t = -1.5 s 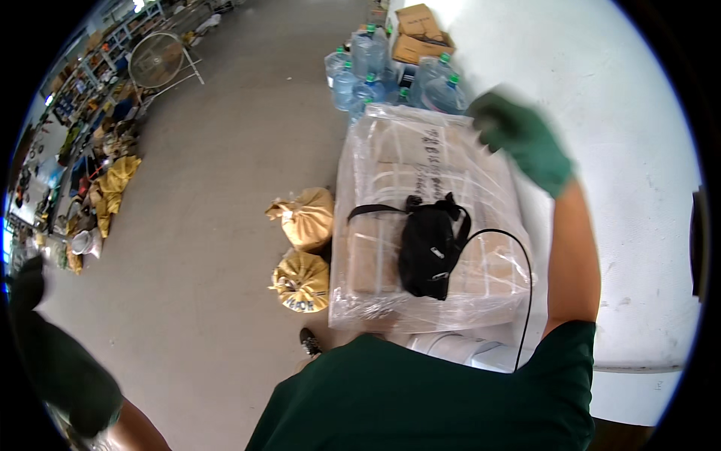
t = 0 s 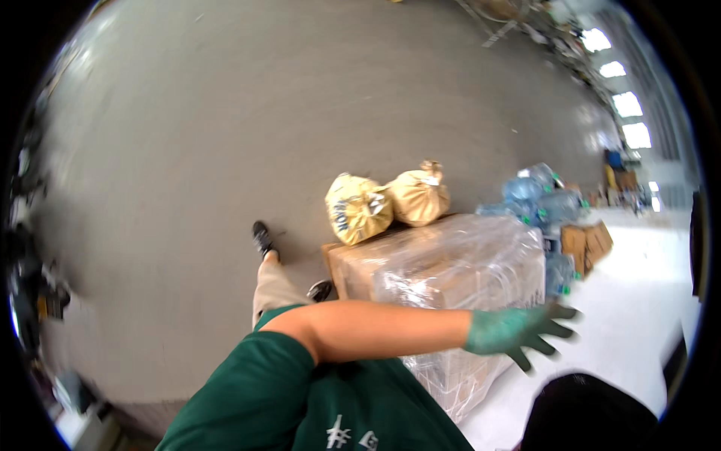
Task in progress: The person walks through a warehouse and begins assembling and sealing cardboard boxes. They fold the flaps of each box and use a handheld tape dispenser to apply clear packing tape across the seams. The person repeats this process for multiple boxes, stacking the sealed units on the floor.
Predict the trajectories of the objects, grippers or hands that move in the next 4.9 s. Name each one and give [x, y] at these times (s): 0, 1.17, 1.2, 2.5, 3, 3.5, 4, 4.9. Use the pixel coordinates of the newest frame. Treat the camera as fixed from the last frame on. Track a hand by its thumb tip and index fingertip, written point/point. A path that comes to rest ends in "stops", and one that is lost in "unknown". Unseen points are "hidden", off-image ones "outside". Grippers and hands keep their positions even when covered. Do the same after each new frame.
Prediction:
black waist bag: [588, 415] hidden hidden hidden outside outside outside hidden

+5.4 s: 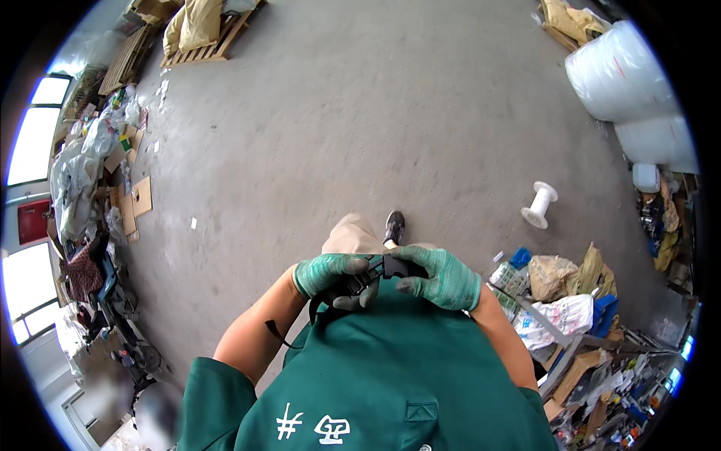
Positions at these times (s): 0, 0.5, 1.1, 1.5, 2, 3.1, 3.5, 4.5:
black waist bag: [377, 271] [394, 40] hidden hidden hidden hidden hidden hidden
left hand: [364, 260]/[365, 301] [397, 24]/[395, 61] outside outside outside outside outside outside
right hand: [398, 291]/[391, 254] [410, 34]/[398, 24] outside outside outside outside outside unknown

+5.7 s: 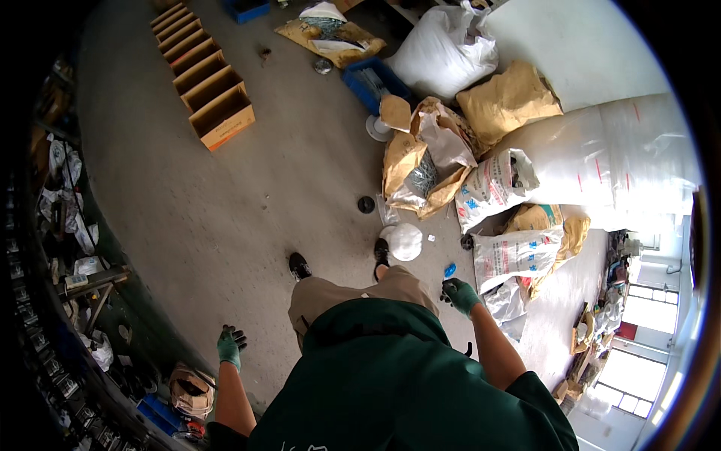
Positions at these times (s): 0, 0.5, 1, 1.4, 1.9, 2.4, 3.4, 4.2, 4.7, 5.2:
left hand: [224, 325]/[233, 326] [249, 337]/[260, 341] [232, 308]/[244, 316] [137, 204]/[149, 215] [135, 175]/[145, 190] [140, 153]/[147, 168] [204, 56]/[211, 65] [188, 40]/[194, 39] [168, 7]/[172, 6] [179, 0]/outside
right hand: [444, 286]/[441, 285] [435, 235]/[432, 235] [380, 169]/[379, 173] [357, 178]/[357, 184] [337, 100]/[334, 106] [340, 144]/[338, 150] [361, 11]/[360, 15] outside outside outside

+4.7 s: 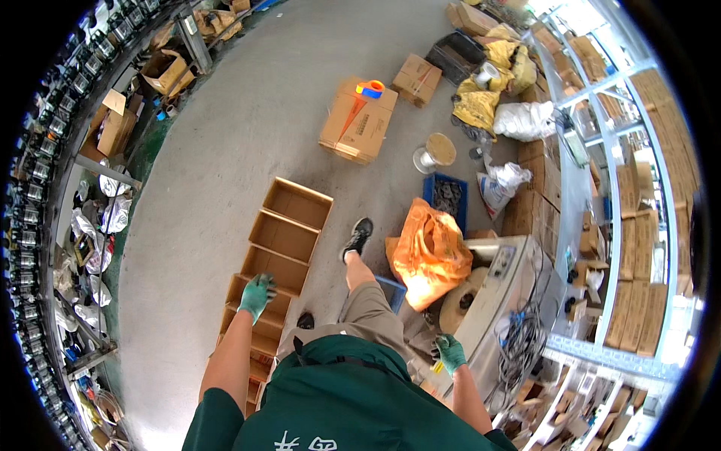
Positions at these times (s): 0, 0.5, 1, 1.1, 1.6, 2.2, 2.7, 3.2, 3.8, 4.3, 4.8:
orange and blue tape dispenser: [371, 89] [371, 89] [371, 89] [371, 89] [371, 92] [362, 92] [386, 46] [418, 84] hidden hidden hidden
brown cardboard box with orange stripe: [358, 117] [358, 117] [358, 117] [358, 117] [358, 117] [348, 129] [329, 122] [345, 118] [358, 110] [361, 105] [356, 110]
left hand: [263, 276]/[270, 279] [286, 284]/[294, 293] [334, 108]/[337, 115] [347, 111]/[348, 116] [346, 137]/[339, 136] [332, 162]/[325, 161] [318, 170]/[308, 170] [334, 162]/[322, 160] [341, 151]/[331, 148] [360, 133]/[339, 132] [362, 138]/[352, 139]
right hand: [438, 340]/[436, 336] [444, 159]/[441, 155] [409, 89]/[399, 82] [397, 93]/[385, 84] [381, 102]/[366, 96] [365, 104]/[359, 103] [388, 58]/[382, 54] [419, 91]/[420, 89] [377, 79]/[371, 69] [382, 62]/[382, 64] [383, 68]/[375, 69]

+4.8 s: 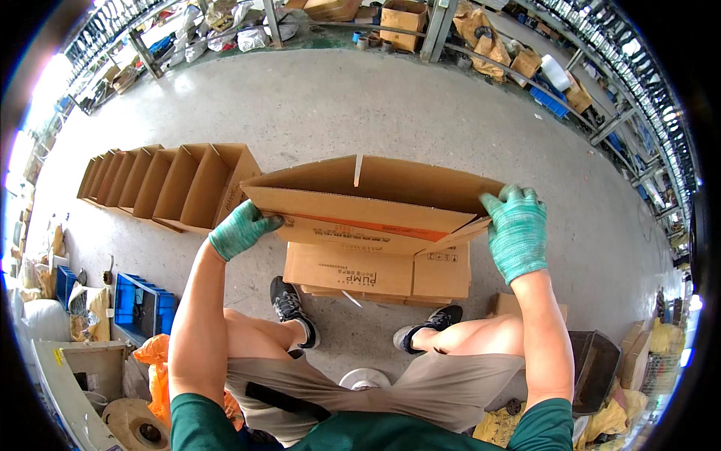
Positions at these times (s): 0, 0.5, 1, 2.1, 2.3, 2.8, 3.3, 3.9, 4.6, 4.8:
orange and blue tape dispenser: hidden hidden hidden hidden [528, 331] [516, 344] [514, 209] [470, 215] stops
brown cardboard box with orange stripe: [372, 205] [391, 203] [405, 213] [402, 221] [397, 229] [396, 227] [401, 224] [386, 226] stops
left hand: [282, 221]/[283, 207] [325, 252]/[309, 162] [339, 210]/[326, 171] [318, 195]/[329, 173] [309, 192]/[316, 170] [305, 195]/[315, 174] [319, 200]/[328, 178] [350, 194]/[351, 174] [428, 194]/[448, 214] [430, 198]/[436, 209]
right hand: [501, 221]/[488, 201] [468, 218]/[461, 212] [516, 191]/[502, 185] [479, 213]/[480, 189] [540, 248]/[542, 235] [498, 346]/[508, 336] [540, 193]/[517, 175] [495, 194]/[484, 199] [500, 190]/[489, 196] [493, 194]/[485, 200]

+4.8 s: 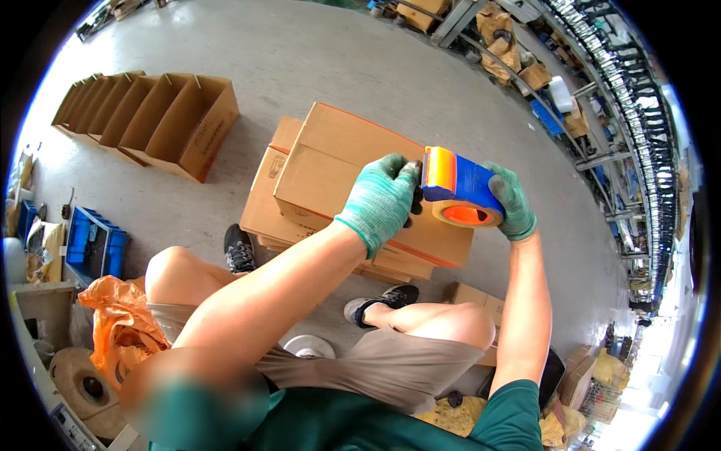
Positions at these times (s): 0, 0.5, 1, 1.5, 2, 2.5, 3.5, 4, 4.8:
orange and blue tape dispenser: [462, 188] [423, 176] [423, 177] [534, 238] [500, 235] [473, 226] [424, 211] [425, 200] [425, 200]
brown cardboard box with orange stripe: [366, 183] [366, 183] [369, 187] [391, 187] [394, 189] [403, 193] [334, 168] [312, 137] [253, 106]
left hand: [421, 164]/[424, 178] [270, 122]/[281, 130] [317, 122]/[325, 107] [321, 128]/[333, 129] [332, 154]/[328, 128] [359, 167]/[368, 123] [334, 101]/[350, 77] [196, 89]/[215, 94] [174, 165]/[170, 149]
right hand: [488, 177]/[476, 182] [439, 174]/[448, 182] [436, 172]/[439, 168] [543, 238]/[548, 236] [496, 234]/[495, 212] [456, 252]/[456, 250] [407, 215]/[413, 204] [408, 197]/[434, 165] [355, 168]/[367, 108]

